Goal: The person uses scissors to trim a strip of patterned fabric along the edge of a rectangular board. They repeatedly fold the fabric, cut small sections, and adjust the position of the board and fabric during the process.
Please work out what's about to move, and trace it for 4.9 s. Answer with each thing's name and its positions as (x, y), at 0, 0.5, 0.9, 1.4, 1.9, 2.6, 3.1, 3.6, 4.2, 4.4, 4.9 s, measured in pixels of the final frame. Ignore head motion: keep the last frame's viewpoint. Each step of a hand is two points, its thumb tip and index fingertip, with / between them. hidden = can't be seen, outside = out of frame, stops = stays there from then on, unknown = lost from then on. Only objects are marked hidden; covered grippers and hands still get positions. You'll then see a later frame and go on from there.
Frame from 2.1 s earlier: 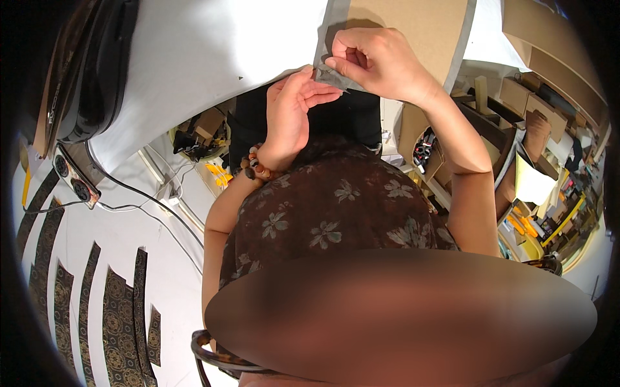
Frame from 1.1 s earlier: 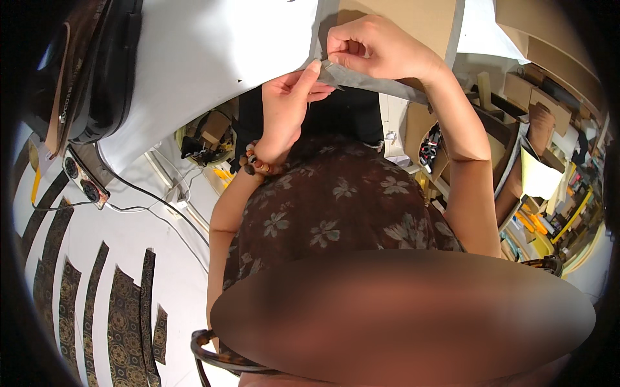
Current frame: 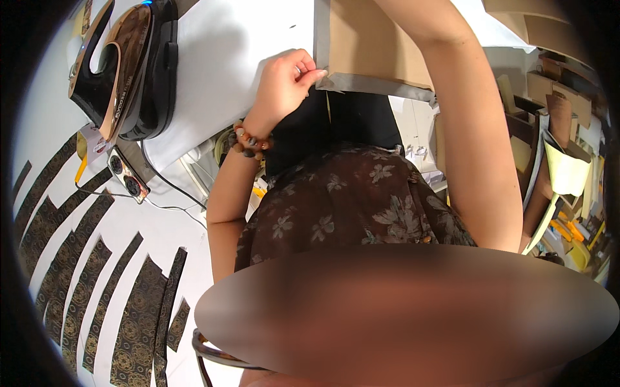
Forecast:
black tailor's scissors: hidden (428, 47) (401, 95) (394, 93) (411, 65) (388, 29) stops
brown board edged with grey fabric: (370, 41) (386, 49) (389, 54) (387, 55) (373, 41) (373, 41) (373, 38) (371, 43) (363, 41) (361, 42) (357, 42)
left hand: (320, 72)/(312, 74) (322, 64)/(322, 62) (318, 63)/(317, 63) (319, 61)/(320, 60) (285, 63)/(283, 59) (239, 162)/(237, 168) (249, 145)/(248, 146) (306, 84)/(322, 84) stops
right hand: outside (437, 77)/(445, 52) (421, 127)/(425, 102) (416, 126)/(416, 101) (429, 97)/(430, 76) (326, 42)/(333, 37) (322, 67)/(331, 50) (324, 82)/(335, 77) (319, 80)/(333, 78) (320, 78)/(337, 74) (316, 83)/(331, 80)

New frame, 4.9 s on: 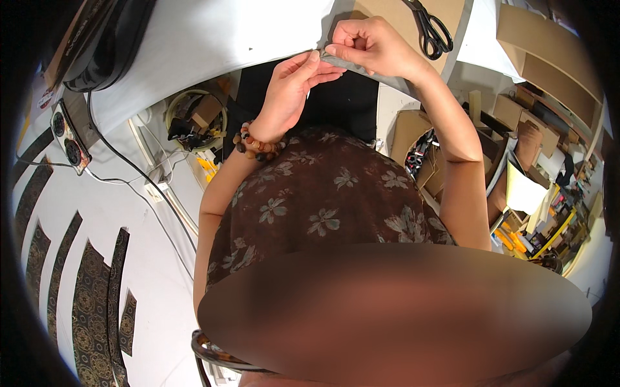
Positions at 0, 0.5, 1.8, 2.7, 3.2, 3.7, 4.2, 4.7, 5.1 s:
left hand: (313, 53)/(333, 56) (306, 54)/(329, 59) (321, 56)/(329, 58) (329, 49)/(329, 57) (299, 57)/(326, 66) (326, 69)/(333, 70) (331, 70)/(334, 70) stops
right hand: (329, 52)/(344, 54) (328, 52)/(345, 54) (325, 54)/(345, 53) (342, 40)/(348, 28) (344, 50)/(348, 52) (337, 59)/(343, 57) (337, 57)/(345, 59) (341, 55)/(348, 57) (322, 56)/(338, 65)

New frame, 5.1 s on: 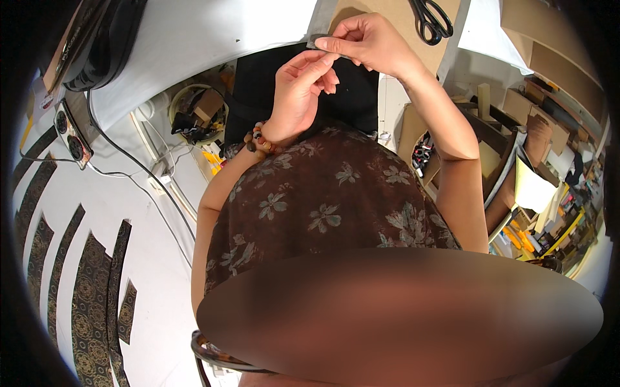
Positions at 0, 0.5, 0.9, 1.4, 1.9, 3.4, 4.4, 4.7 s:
left hand: (324, 58)/(336, 58) (306, 55)/(314, 48) (300, 56)/(309, 50) (296, 49)/(303, 49) (330, 27)/(336, 28) (328, 30)/(331, 28) (325, 31)/(327, 22) (326, 31)/(336, 15)
right hand: (318, 43)/(336, 52) (327, 39)/(350, 46) (322, 43)/(346, 46) (332, 50)/(344, 51) (334, 51)/(341, 53) (328, 47)/(352, 54) (328, 41)/(354, 50) (329, 40)/(346, 48)

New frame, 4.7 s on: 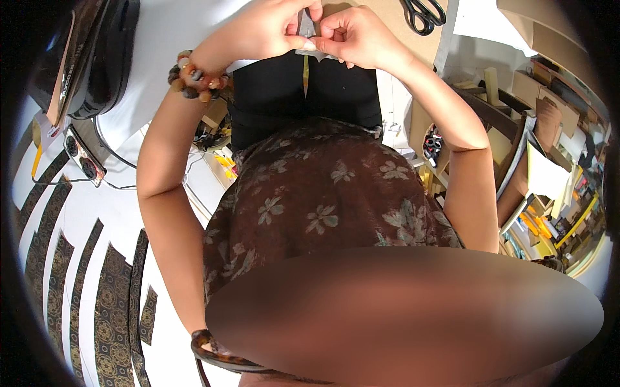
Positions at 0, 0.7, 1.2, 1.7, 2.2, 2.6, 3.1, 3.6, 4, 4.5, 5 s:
black tailor's scissors: (419, 12) (419, 12) (419, 12) (407, 7) outside (411, 41) (391, 37) (385, 36) (379, 34) (379, 31) (389, 25)
brown board edged with grey fabric: (386, 17) (384, 21) (376, 20) (366, 22) (368, 10) (366, 2) outside stops
left hand: (308, 35)/(314, 19) (313, 29)/(319, 24) (319, 62)/(303, 36) (306, 62)/(300, 55) (320, 68)/(305, 72) (308, 70)/(305, 60) (312, 68)/(309, 57) (310, 68)/(309, 57) (312, 66)/(310, 59) (312, 70)/(311, 59) (309, 71)/(309, 65)
right hand: (315, 42)/(334, 48) (326, 49)/(334, 51) (319, 28)/(326, 41) (418, 20)/outside (440, 34)/(444, 4) (442, 56)/(438, 27) (430, 52)/(420, 23) (424, 50)/(411, 21) (423, 46)/(405, 16) (424, 42)/(403, 15) (426, 38)/(417, 13)

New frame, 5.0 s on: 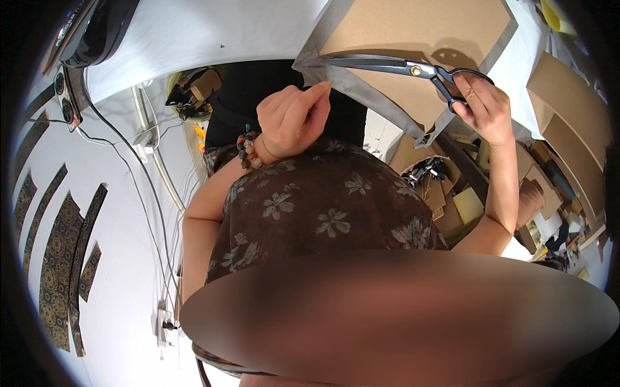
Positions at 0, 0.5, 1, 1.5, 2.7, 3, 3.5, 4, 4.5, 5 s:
black tailor's scissors: (420, 71) (443, 30) (456, 51) stops
brown board edged with grey fabric: (409, 41) (401, 48) (412, 49) (405, 49) (403, 51) (401, 48) (398, 49) (396, 48) (401, 51) (400, 56)
left hand: (322, 90)/(324, 86) (309, 91)/(308, 88) (292, 93)/(285, 89) (311, 95)/(309, 94) (287, 57)/(310, 83) (284, 58)/(309, 82) (271, 60)/(305, 79) (275, 62)/(305, 68) (298, 71)/(322, 69) (278, 68)/(289, 65)
right hand: (452, 99)/(456, 73) (460, 62)/(460, 47) (327, 60)/(337, 54) (312, 59)/(331, 48) (308, 70)/(333, 71) (313, 72)/(340, 71) (307, 76)/(332, 75) (311, 74)/(335, 75) (315, 69)/(334, 76) (322, 75)/(321, 68)

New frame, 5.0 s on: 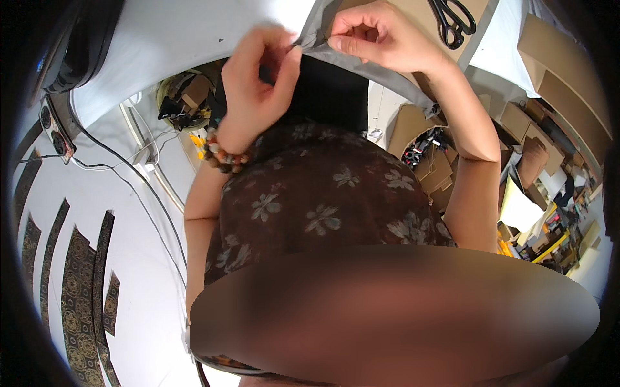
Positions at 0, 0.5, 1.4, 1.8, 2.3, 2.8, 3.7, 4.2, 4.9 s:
brown board edged with grey fabric: (409, 27) (398, 55) (421, 47) (425, 48) (421, 53) (394, 57) (429, 40) stops
left hand: (293, 47)/(303, 44) (336, 34)/(351, 13) (330, 24)/(338, 6) (334, 25)/(344, 9) (324, 33)/(343, 15) (313, 22)/(313, 14) (302, 40)/(329, 48) (325, 47)/(330, 48) (320, 45)/(335, 51)
right hand: (337, 51)/(333, 44) (340, 17)/(340, 28) (327, 35)/(347, 49) (330, 33)/(346, 47) (332, 27)/(339, 43) (314, 15)/(327, 31) (348, 40)/(377, 50) (349, 41)/(376, 51) (348, 44)/(374, 54)

